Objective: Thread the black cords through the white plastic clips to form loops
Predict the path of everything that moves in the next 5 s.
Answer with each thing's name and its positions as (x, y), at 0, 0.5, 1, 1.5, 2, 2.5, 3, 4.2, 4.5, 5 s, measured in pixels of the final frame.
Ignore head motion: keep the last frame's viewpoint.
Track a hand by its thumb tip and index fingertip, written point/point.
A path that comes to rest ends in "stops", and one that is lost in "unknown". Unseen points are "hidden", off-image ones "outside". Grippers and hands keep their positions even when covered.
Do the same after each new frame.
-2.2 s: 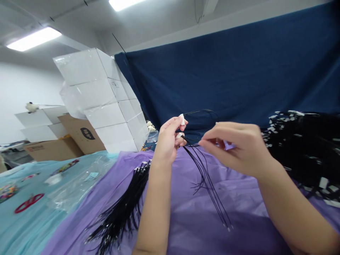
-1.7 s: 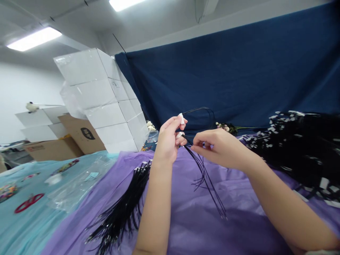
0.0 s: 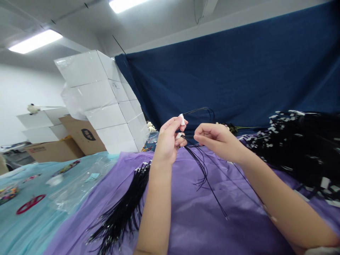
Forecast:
left hand: (184, 117)/(187, 123) (184, 117)/(187, 124) (185, 117)/(187, 125) (189, 118)/(191, 127) (191, 119)/(192, 127) (192, 120)/(192, 128) (193, 120)/(194, 127) (201, 123)/(199, 134) stops
right hand: (194, 138)/(199, 143) (213, 118)/(203, 116) (254, 88)/(252, 92) (228, 108)/(229, 98) (209, 128)/(211, 127) (210, 126)/(211, 127) (210, 127)/(211, 128) stops

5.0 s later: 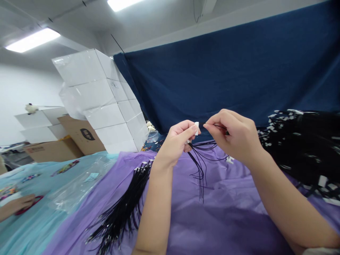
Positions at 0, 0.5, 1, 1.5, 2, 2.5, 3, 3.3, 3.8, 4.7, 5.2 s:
black cord bundle with white plastic clips: (197, 149) (198, 149) (196, 149) (183, 144) (183, 145) (184, 146) (182, 141) (182, 144) (185, 146) (189, 146) (189, 146)
left hand: (200, 125)/(198, 135) (202, 124)/(201, 135) (199, 121)/(196, 129) (164, 113)/(165, 117) (159, 115)/(163, 117) (159, 116)/(162, 117) (161, 113)/(162, 118) (168, 114)/(168, 118) (180, 115)/(180, 120) (186, 118)/(186, 121) (186, 118)/(185, 120)
right hand: (208, 125)/(210, 129) (210, 124)/(212, 129) (208, 124)/(208, 125) (204, 133)/(210, 135) (197, 147)/(201, 152) (208, 133)/(201, 133) (219, 127)/(215, 124) (259, 92)/(243, 103) (213, 123)/(215, 121) (212, 125)/(213, 128) (212, 125)/(214, 127)

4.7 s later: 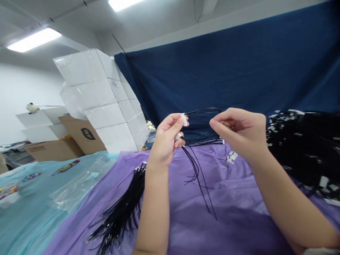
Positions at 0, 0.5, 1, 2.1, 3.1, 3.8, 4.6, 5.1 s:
left hand: (187, 117)/(187, 121) (187, 117)/(186, 120) (188, 118)/(186, 120) (190, 119)/(188, 122) (191, 119)/(189, 122) (198, 122)/(198, 130) (185, 119)/(185, 124) (196, 121)/(195, 127)
right hand: (213, 124)/(214, 127) (213, 124)/(215, 127) (212, 126)/(213, 128) (216, 124)/(216, 129) (212, 128)/(214, 133) (211, 126)/(209, 129) (220, 119)/(218, 124) (211, 125)/(212, 128)

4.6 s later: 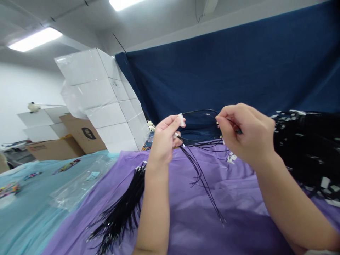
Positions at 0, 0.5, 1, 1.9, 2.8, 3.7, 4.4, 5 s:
black cord bundle with white plastic clips: (189, 147) (195, 149) (196, 149) (195, 147) (189, 146) (186, 146) (191, 147) (193, 148)
left hand: (186, 118)/(186, 123) (198, 120)/(196, 127) (201, 121)/(200, 128) (198, 120)/(198, 126) (178, 113)/(177, 119) (181, 113)/(180, 119) (192, 118)/(191, 123) (194, 120)/(194, 124)
right hand: (222, 118)/(220, 123) (213, 125)/(213, 128) (213, 124)/(213, 128) (215, 124)/(213, 125) (208, 150)/(192, 155) (321, 76)/(290, 88) (211, 125)/(210, 126) (214, 124)/(212, 125)

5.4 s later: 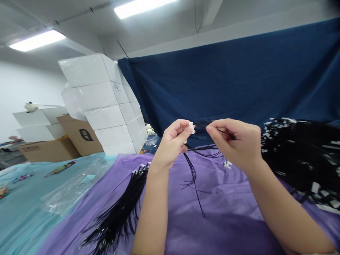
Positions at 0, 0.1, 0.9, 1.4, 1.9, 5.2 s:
black cord bundle with white plastic clips: (192, 152) (192, 152) (195, 150) (196, 151) (196, 153) (174, 147)
left hand: (194, 126)/(193, 129) (195, 127)/(193, 129) (198, 126)/(199, 126) (201, 127)/(199, 130) (202, 128)/(201, 132) (161, 119)/(163, 122)
right hand: (211, 129)/(210, 132) (211, 129)/(210, 132) (215, 125)/(215, 129) (215, 127)/(213, 131) (207, 131)/(208, 133) (190, 166)/(188, 157)

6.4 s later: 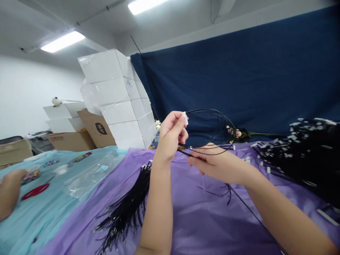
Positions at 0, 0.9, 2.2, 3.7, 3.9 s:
black cord bundle with white plastic clips: (199, 149) (194, 146) (189, 146) stops
left hand: (187, 115)/(185, 122) (174, 112)/(177, 117) (170, 111)/(177, 117) stops
right hand: (190, 157)/(196, 167) (192, 156)/(191, 160) (195, 148)/(197, 153) (196, 168)/(195, 175) (200, 161)/(200, 162)

